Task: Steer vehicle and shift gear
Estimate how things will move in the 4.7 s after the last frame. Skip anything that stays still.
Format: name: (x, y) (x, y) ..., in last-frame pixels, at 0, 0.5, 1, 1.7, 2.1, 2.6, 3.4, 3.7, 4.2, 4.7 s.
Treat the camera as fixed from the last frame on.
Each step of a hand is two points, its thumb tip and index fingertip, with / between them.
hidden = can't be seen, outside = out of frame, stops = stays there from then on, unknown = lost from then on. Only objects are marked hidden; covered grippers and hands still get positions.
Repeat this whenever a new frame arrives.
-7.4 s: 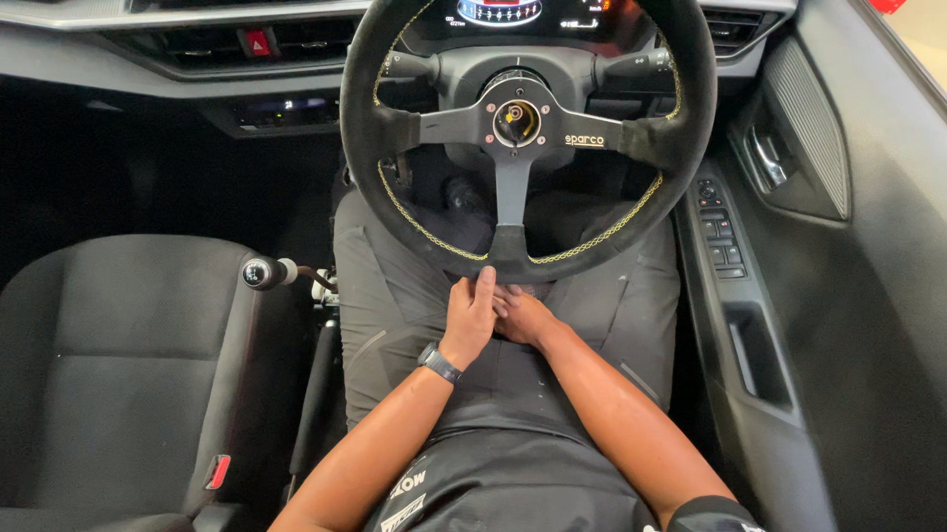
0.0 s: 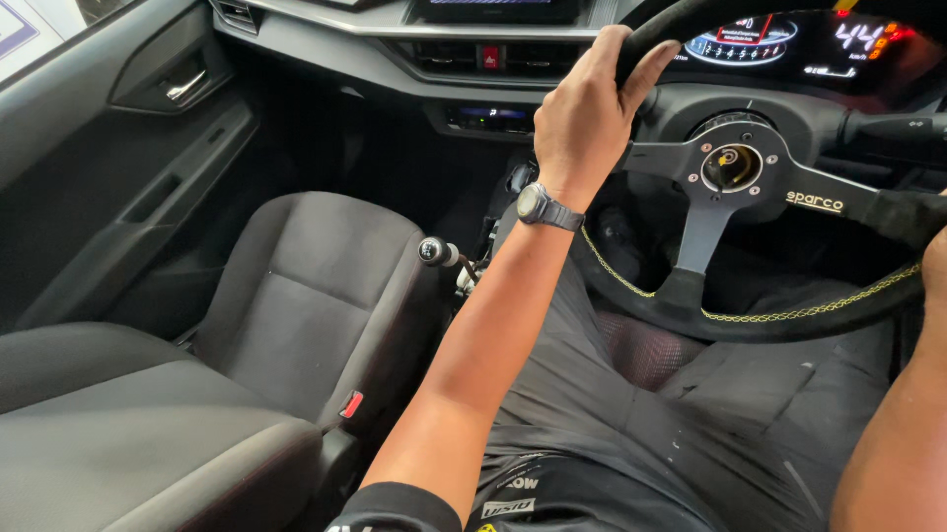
gear shift lever with round knob: (435, 251) (435, 251) (435, 251) (435, 251) (435, 251) (435, 251) (439, 257) (440, 253) (459, 229) (457, 233)
left hand: (671, 69)/(631, 59) (583, 149)/(572, 126) (569, 250)/(580, 266) (597, 283)/(602, 280) (597, 283)/(602, 280) (595, 281)/(596, 281) (441, 240)/(440, 242) (445, 237)/(443, 242) (470, 223)/(463, 218) (473, 224)/(463, 216)

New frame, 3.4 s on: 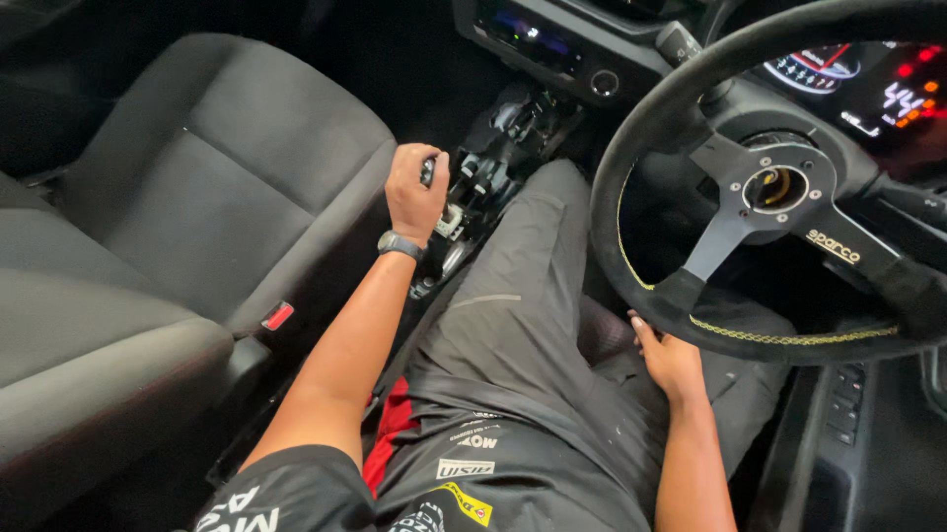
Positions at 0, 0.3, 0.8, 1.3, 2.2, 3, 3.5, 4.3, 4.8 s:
gear shift lever with round knob: (428, 171) (427, 166) (457, 147) stops
left hand: (446, 154)/(444, 156) (450, 152)/(444, 156) (482, 145)/(476, 136) (483, 147)/(475, 134) (477, 151)/(470, 142) stops
right hand: (634, 328)/(631, 344) (631, 333)/(626, 334) (637, 327)/(633, 338) (640, 331)/(643, 319) (654, 324)/(648, 314) (636, 328)/(637, 344) stops

